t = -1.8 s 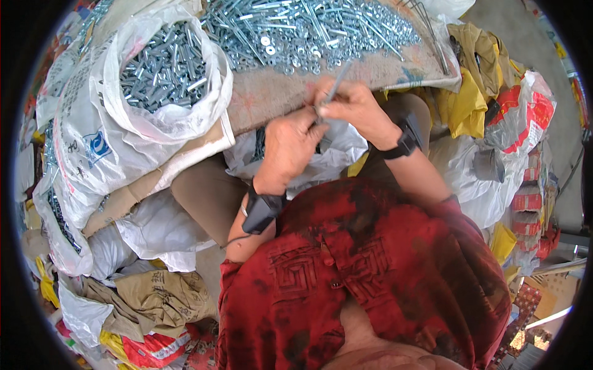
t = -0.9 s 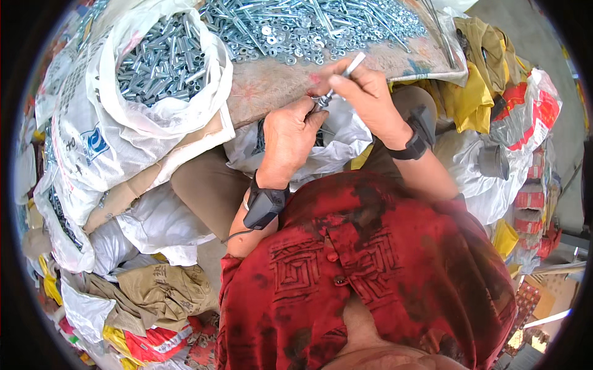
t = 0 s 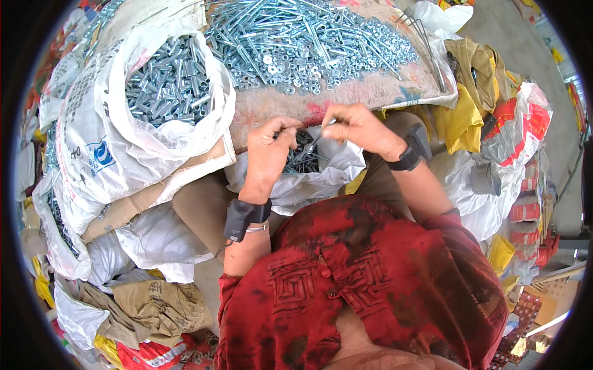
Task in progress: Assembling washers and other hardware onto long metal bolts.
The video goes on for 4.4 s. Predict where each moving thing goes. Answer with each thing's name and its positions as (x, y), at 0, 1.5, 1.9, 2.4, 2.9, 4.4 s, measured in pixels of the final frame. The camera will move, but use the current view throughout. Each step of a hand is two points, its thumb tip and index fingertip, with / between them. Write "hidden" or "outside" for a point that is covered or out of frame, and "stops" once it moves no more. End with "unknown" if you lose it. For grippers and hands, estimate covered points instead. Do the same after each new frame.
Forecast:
long metal bolt: hidden (363, 84) (327, 118) (337, 148) (276, 126) (299, 121)
short metal sleeve: hidden (298, 123) (289, 125) (307, 157) hidden (316, 144)
left hand: (294, 127)/(299, 127) (282, 117)/(299, 106) (272, 115)/(291, 112) (310, 134)/(322, 141) (297, 124)/(305, 130) (320, 132)/(321, 144)
right hand: (324, 122)/(329, 130) (379, 59)/(382, 58) (345, 134)/(346, 129) (364, 150)/(363, 147) (287, 124)/(296, 99) (365, 79)/(369, 73)

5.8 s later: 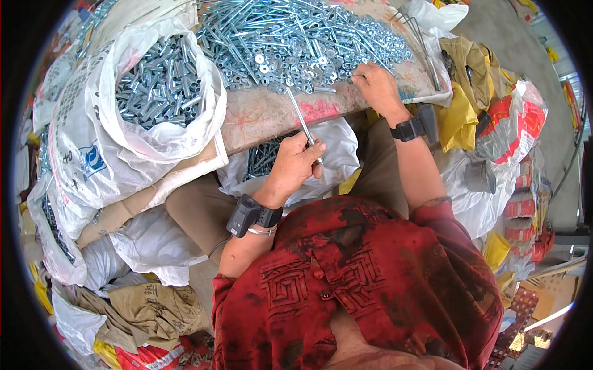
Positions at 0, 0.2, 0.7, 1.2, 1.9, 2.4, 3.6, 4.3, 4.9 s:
long metal bolt: (303, 124) (302, 123) (312, 119) (336, 139) (313, 115) (313, 121) (320, 110) (329, 146) hidden
short metal sleeve: (324, 90) (324, 90) (324, 90) (324, 90) (324, 90) (324, 90) (324, 90) (324, 90) (296, 114)
small metal nut: hidden hidden hidden (356, 122) (313, 132) (313, 139) (309, 125) hidden hidden
left hand: (325, 143)/(323, 149) (324, 142)/(322, 149) (326, 152)/(320, 153) (322, 159)/(314, 155) (321, 152)/(321, 143) (319, 156)/(316, 145) (309, 143)/(297, 144) (315, 154)/(311, 155) (287, 121)/(297, 121)
right hand: (353, 78)/(357, 76) (350, 79)/(350, 76) (346, 86)/(355, 80) (360, 121)/(355, 120) (356, 68)/(366, 65) (361, 68)/(366, 67) (347, 96)/(323, 103) (326, 131)/(333, 145) (306, 122)/(312, 115)

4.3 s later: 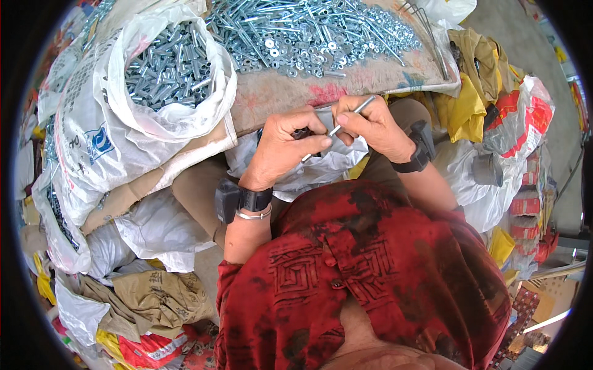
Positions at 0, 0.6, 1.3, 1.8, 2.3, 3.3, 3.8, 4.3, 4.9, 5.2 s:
long metal bolt: hidden hidden hidden (347, 96) (289, 113) (303, 104) (303, 102) (343, 118) (307, 92) (307, 96)
short metal sleeve: (335, 74) (306, 97) (309, 112) (292, 112) (307, 123) (315, 129) (316, 132) stops
handful of metal sleeves: hidden hidden (296, 130) (285, 126) (292, 132) (307, 143) hidden hidden hidden hidden
small metal nut: hidden hidden hidden hidden hidden hidden hidden (364, 97) (309, 106) (310, 107)
left hand: (325, 135)/(321, 137) (297, 104)/(307, 104) (291, 102)/(311, 106) (275, 102)/(295, 106) (292, 108)/(302, 116) (316, 113)/(319, 123) (318, 117)/(321, 125) (330, 141)/(318, 138) (322, 119)/(318, 123) (322, 118)/(320, 123)
right hand: (337, 112)/(343, 127) (315, 105)/(321, 99) (411, 52)/(413, 52) (400, 73)/(381, 75) (313, 136)/(320, 139) (395, 56)/(399, 55) (388, 64)/(393, 62) (366, 88)/(367, 94) (344, 67)/(341, 64) (375, 56)/(377, 53)

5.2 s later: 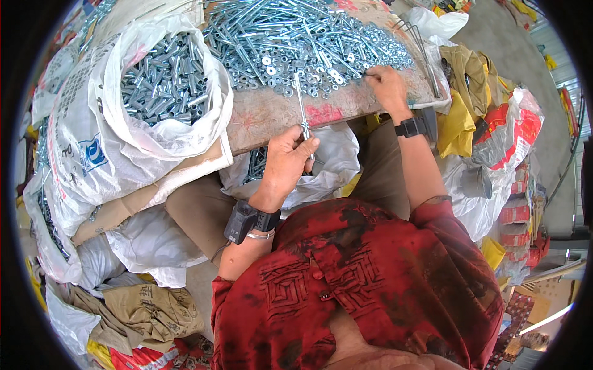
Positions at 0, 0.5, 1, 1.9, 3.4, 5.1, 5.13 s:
long metal bolt: (302, 116) (315, 119) (330, 123) (342, 128) (337, 129) hidden hidden
long metal bolt: hidden hidden hidden hidden hidden (308, 119) (289, 125)
small metal nut: (305, 127) (315, 135) (323, 140) (323, 140) hidden hidden hidden
left hand: (316, 138)/(314, 143) (325, 149)/(321, 153) (326, 157)/(317, 156) (319, 150)/(311, 146) (320, 151)/(315, 147) (259, 123)/(272, 119) (256, 122)/(269, 119)
right hand: (369, 75)/(371, 71) (360, 76)/(366, 71) (356, 93)/(356, 90) (334, 138)/(329, 132) (325, 128)/(335, 142) (347, 120)/(339, 124) (335, 128)/(329, 137)

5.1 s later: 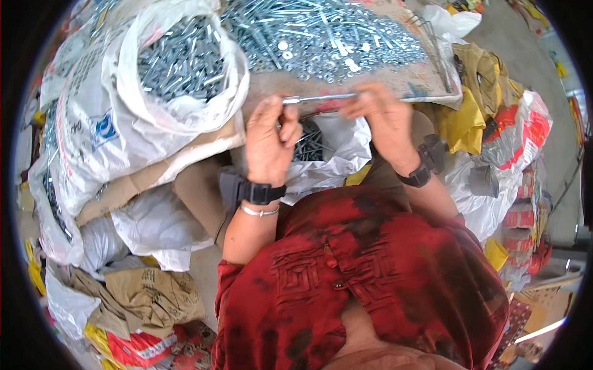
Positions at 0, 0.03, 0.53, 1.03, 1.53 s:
long metal bolt: (324, 97) (304, 102) stops
short metal sleeve: (291, 100) (290, 101) (318, 126) stops
left hand: (275, 99)/(287, 96) (271, 98)/(284, 96) (318, 109)/(321, 118) stops
right hand: (363, 99)/(354, 104) (350, 107)/(343, 116) (369, 68)/(370, 73) (389, 63)/(388, 62) (384, 67)/(382, 63)

